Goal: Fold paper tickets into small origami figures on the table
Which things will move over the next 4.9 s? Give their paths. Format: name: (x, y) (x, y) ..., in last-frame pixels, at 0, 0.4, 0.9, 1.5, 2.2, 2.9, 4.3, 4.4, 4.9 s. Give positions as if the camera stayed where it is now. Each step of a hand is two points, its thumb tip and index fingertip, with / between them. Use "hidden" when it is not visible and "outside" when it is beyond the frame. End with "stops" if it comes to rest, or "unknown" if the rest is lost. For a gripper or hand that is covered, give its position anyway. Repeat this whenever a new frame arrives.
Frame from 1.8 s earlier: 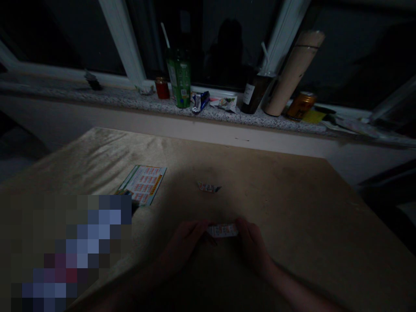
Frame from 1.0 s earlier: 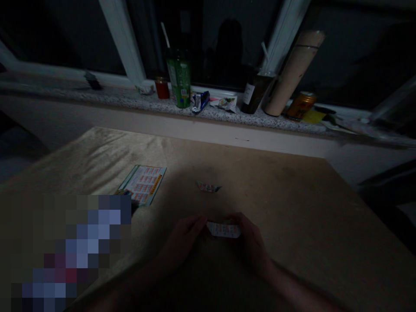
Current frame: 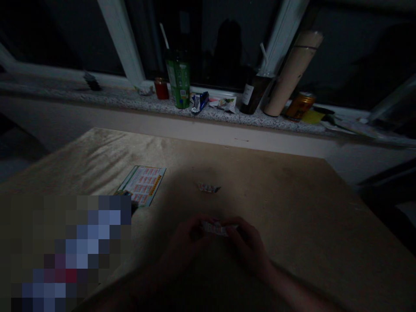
folded paper ticket boat: (218, 228) (218, 223) (217, 220) (218, 222) (216, 223) (216, 218) (227, 214) (230, 210) (235, 194)
left hand: (213, 234)/(215, 223) (209, 230)/(213, 224) (195, 211)/(204, 214) (197, 217)/(208, 218) (203, 215)/(208, 218) (203, 216)/(205, 209) (215, 213)/(219, 209) (217, 209)/(222, 207) (221, 192)/(228, 191)
right hand: (227, 228)/(221, 227) (231, 225)/(224, 222) (232, 221)/(227, 219) (232, 221)/(227, 221) (230, 224)/(220, 218) (230, 218)/(227, 219) (242, 208)/(236, 209) (245, 204)/(239, 207) (246, 190)/(242, 192)

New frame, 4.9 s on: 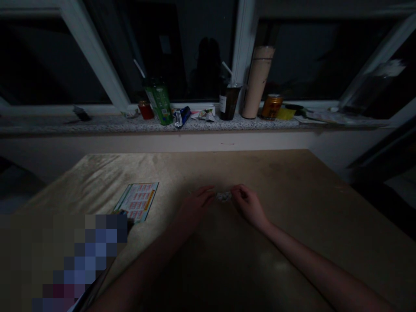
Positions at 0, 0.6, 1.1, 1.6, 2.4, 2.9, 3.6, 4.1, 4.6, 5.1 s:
left hand: (211, 197)/(217, 195) (203, 200)/(214, 195) (203, 199)/(213, 195) (205, 199)/(213, 194) (180, 229)/(185, 217) (173, 247)/(168, 224) (161, 251)/(157, 226) (160, 247)/(152, 225) unknown
right hand: (233, 191)/(231, 194) (232, 192)/(228, 194) (231, 193)/(227, 194) (233, 191)/(229, 192) (211, 216)/(207, 216) (183, 240)/(173, 227) (161, 239)/(150, 232) (150, 226)/(138, 213) (151, 228)/(138, 217) (159, 229)/(145, 225)

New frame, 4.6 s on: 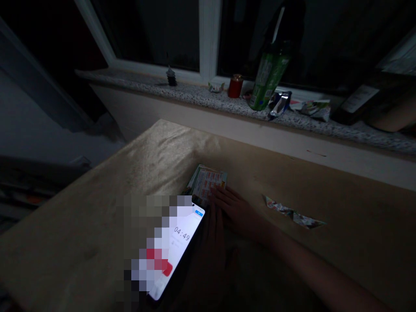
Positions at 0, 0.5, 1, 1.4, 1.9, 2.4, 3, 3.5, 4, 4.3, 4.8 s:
paper ticket with green back: (208, 186) (216, 193) (238, 215) (263, 238) (288, 265) (309, 286) (315, 288) (312, 276) (310, 266) (305, 264) (300, 261)
right hand: (220, 216)/(210, 199) (229, 221)/(217, 211) (251, 248)/(239, 236) (280, 278)/(264, 259) outside/(292, 291) outside outside/(309, 276) (331, 281)/(321, 275) (318, 260)/(311, 260) (319, 256)/(312, 259) (313, 255)/(305, 243)

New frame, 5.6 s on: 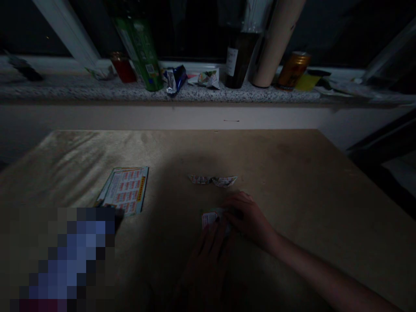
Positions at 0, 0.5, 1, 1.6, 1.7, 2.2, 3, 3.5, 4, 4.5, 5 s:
left hand: (237, 280)/(233, 233) (237, 278)/(234, 232) (238, 281)/(234, 233) (242, 284)/(235, 234) (244, 284)/(236, 234) (248, 285)/(237, 230) (238, 287)/(228, 238) (225, 277)/(226, 240) (232, 284)/(226, 237) (209, 247)/(208, 219) (204, 241)/(207, 217)
right hand: (226, 212)/(221, 209) (226, 212)/(220, 209) (226, 212)/(220, 207) (234, 235)/(221, 210) (242, 257)/(226, 227) (254, 274)/(236, 238) (240, 282)/(228, 238) (232, 286)/(223, 238) (236, 280)/(227, 238) (231, 307)/(215, 266) (236, 282)/(219, 244)

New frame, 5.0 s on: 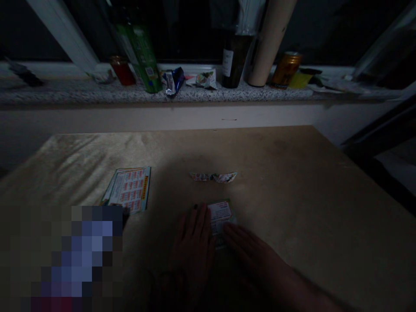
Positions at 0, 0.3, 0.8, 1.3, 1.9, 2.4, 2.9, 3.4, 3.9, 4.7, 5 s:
paper ticket with green back: (221, 224) (221, 225) (223, 225) (223, 224) (221, 225) (218, 214) stops
left hand: (207, 235)/(210, 212) (210, 236)/(214, 212) (223, 247)/(221, 214) (221, 241)/(220, 216) (221, 257)/(216, 218) (217, 257)/(214, 217) (222, 252)/(217, 216) (226, 263)/(224, 223) (228, 259)/(224, 218) (227, 260)/(222, 217) (228, 256)/(225, 224)
right hand: (239, 270)/(222, 236) (236, 249)/(222, 216) (235, 245)/(221, 215) (233, 245)/(219, 227) (232, 245)/(220, 229) (222, 208)/(224, 211) (222, 205)/(223, 204) stops

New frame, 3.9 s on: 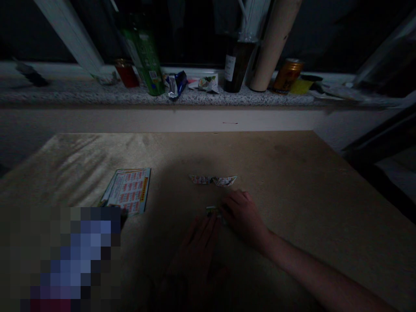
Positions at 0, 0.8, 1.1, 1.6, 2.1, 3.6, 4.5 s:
right hand: (221, 207)/(221, 207) (221, 206)/(221, 206) (222, 207)/(221, 207) (229, 262)/(221, 225) (233, 256)/(220, 225) (237, 247)/(227, 227) (228, 270)/(219, 228)

